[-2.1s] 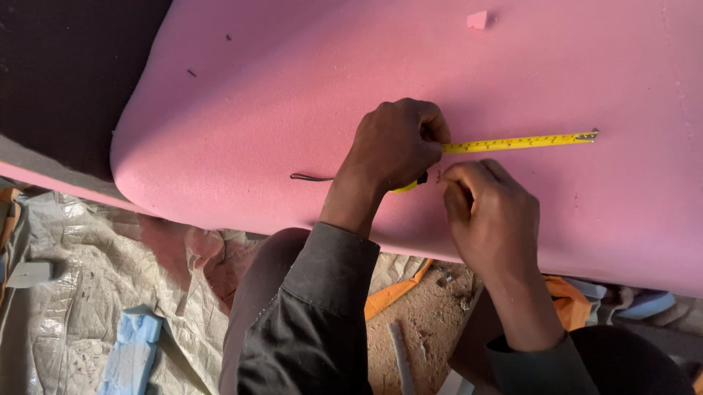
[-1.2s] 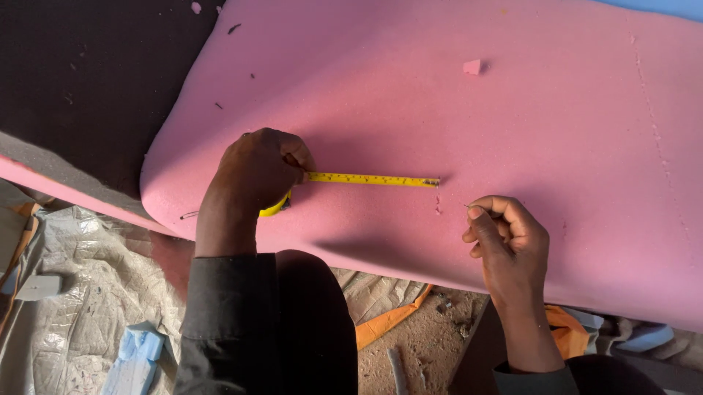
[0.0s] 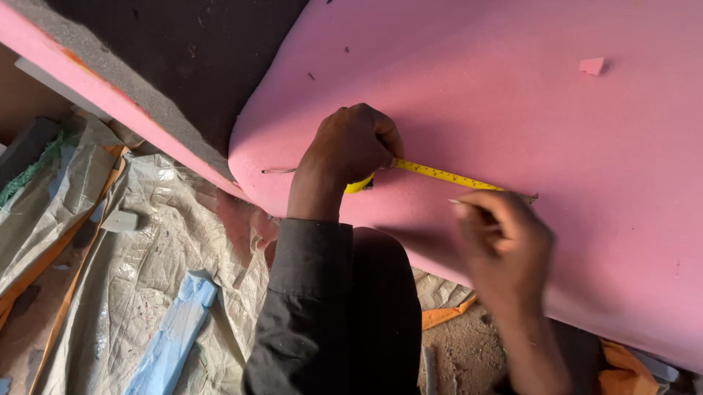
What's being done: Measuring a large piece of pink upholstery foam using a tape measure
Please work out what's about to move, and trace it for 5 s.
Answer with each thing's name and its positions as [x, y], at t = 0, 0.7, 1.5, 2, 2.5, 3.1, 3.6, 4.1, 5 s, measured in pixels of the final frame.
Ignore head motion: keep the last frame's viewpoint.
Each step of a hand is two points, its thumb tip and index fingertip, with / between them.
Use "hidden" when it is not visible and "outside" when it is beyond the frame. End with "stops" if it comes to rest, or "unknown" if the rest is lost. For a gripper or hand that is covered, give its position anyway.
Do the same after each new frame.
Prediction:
yellow tape measure: [414, 167] [371, 185] [417, 150] [418, 150] [420, 150] [308, 150] [309, 141] stops
small metal nail: [454, 202] [398, 168] [395, 182] [399, 173] [397, 170] [419, 197] [417, 198] [404, 192] [393, 191]
left hand: [380, 162]/[400, 160] [394, 163]/[406, 156] [393, 155]/[403, 145] [395, 154]/[404, 144] [396, 159]/[405, 149] [280, 130]/[289, 125] [265, 131]/[284, 132] stops
right hand: [464, 205]/[462, 199] [406, 174]/[405, 168] [405, 194]/[403, 184] [407, 180]/[408, 170] [402, 181]/[404, 173] [425, 201]/[424, 199] [426, 204]/[424, 202] [415, 195]/[413, 195] [406, 195]/[401, 194]

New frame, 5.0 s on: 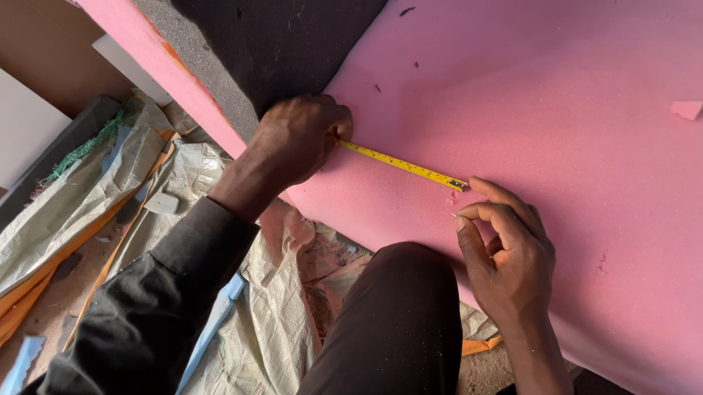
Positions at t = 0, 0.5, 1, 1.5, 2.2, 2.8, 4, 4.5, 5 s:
yellow tape measure: [368, 153] [363, 156] [363, 155] [354, 151] [354, 150] [348, 148] [360, 151] [337, 142] [324, 143]
small metal nail: [454, 215] [450, 220] [450, 221] [374, 187] [389, 170] [389, 171] [453, 200] [341, 150] [333, 148]
left hand: [325, 139]/[339, 141] [323, 143]/[333, 146] [319, 143]/[336, 146] [319, 142]/[335, 145] [333, 147]/[332, 137] [326, 143]/[323, 143] [325, 141]/[328, 142] [324, 138]/[324, 140] [318, 138]/[320, 143]
right hand: [468, 221]/[462, 219] [463, 225]/[456, 223] [462, 226]/[455, 226] [384, 191]/[379, 189] [397, 173]/[395, 172] [396, 171]/[395, 170] [465, 207]/[460, 201] [347, 149]/[347, 145] [343, 149]/[341, 143]

